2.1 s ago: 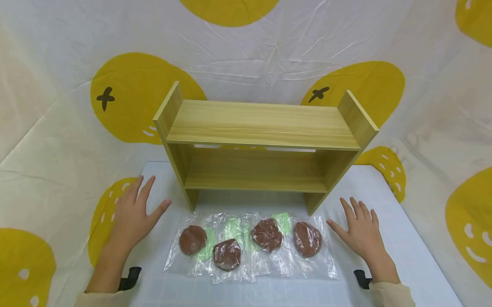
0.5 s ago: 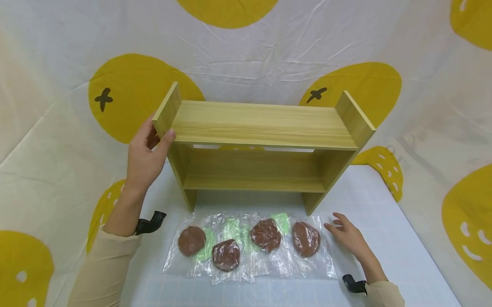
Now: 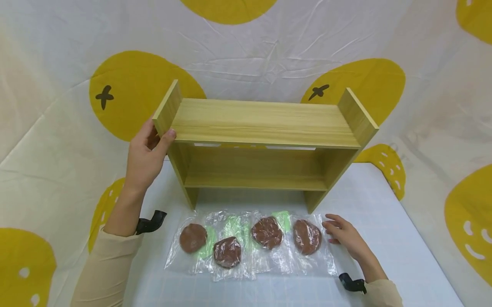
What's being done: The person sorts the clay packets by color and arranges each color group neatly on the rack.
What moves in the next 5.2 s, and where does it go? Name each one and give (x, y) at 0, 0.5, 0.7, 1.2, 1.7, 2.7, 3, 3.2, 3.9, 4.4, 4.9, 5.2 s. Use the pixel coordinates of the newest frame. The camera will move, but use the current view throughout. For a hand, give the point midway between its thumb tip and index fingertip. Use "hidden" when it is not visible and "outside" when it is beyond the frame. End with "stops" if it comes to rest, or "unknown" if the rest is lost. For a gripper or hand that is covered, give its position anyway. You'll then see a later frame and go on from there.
brown clay packet: (308, 241) (308, 241) (306, 241) (306, 240) (305, 241) (297, 231) (290, 227) (280, 221) (228, 198) (209, 199) (207, 192) (205, 190)
right hand: (325, 222) (322, 228) (320, 229) (317, 226) (317, 232) (311, 227) (304, 220) (294, 215) (238, 202) (220, 203) (215, 199) (215, 201)

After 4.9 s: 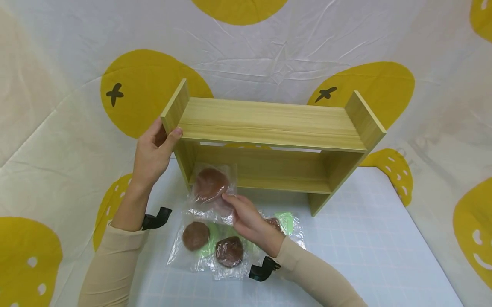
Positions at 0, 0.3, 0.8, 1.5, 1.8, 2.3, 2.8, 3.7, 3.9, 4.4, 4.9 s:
brown clay packet: (211, 190) (209, 188) (209, 188) (210, 174) (210, 175) (211, 171) stops
right hand: (220, 198) (219, 199) (211, 217) (214, 203) (214, 209) (213, 197) (213, 192) (236, 213) (253, 216) (285, 223) (289, 231)

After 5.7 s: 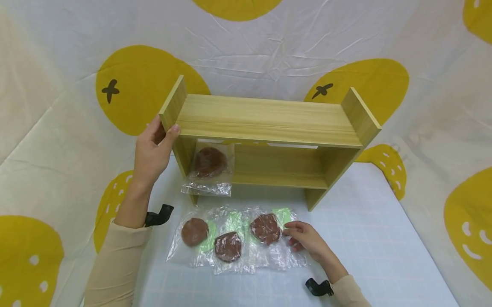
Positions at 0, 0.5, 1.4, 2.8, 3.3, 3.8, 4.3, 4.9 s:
brown clay packet: (267, 234) (264, 234) (266, 230) (265, 227) (263, 226) (267, 216) (263, 198) (255, 186)
right hand: (285, 232) (283, 238) (283, 227) (278, 229) (278, 228) (284, 219) (276, 202) (268, 194)

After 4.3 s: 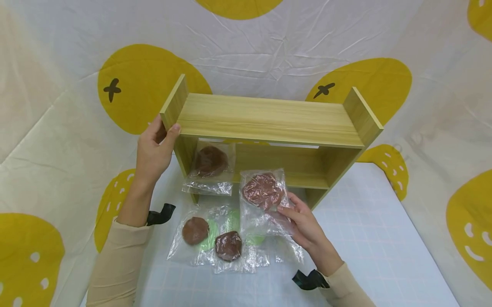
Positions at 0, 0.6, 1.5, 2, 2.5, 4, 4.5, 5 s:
brown clay packet: (264, 198) (256, 186) (252, 178) (253, 178) (251, 167) stops
right hand: (277, 202) (268, 194) (262, 193) (256, 209) (254, 197) (253, 209) (260, 225) (258, 229)

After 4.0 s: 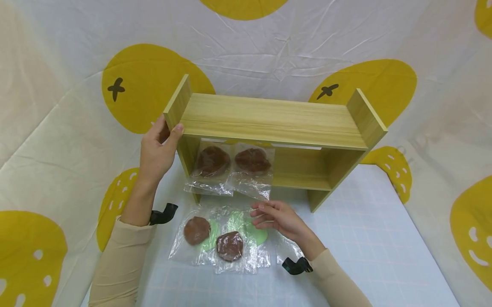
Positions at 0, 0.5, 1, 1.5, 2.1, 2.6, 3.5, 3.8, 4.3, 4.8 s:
brown clay packet: (231, 243) (231, 243) (231, 243) (231, 243) (230, 241) (230, 241) (233, 233) (248, 231) (277, 229) (295, 230)
right hand: (254, 210) (261, 226) (259, 230) (253, 235) (246, 236) (244, 240) (251, 236) (267, 233) (297, 231) (318, 233)

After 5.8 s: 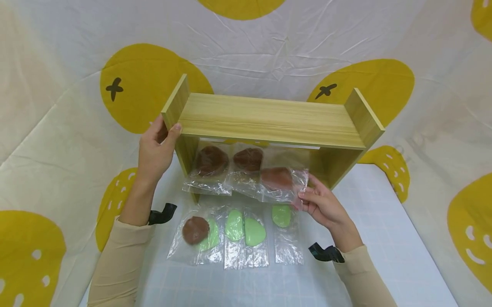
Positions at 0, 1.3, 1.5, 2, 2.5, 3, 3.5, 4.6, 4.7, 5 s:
brown clay packet: (280, 177) (279, 168) (279, 166) (281, 166) (285, 168) stops
right hand: (299, 184) (301, 182) (301, 181) (313, 183) (319, 185) (324, 188) (296, 207) (235, 218) (231, 219) (218, 223)

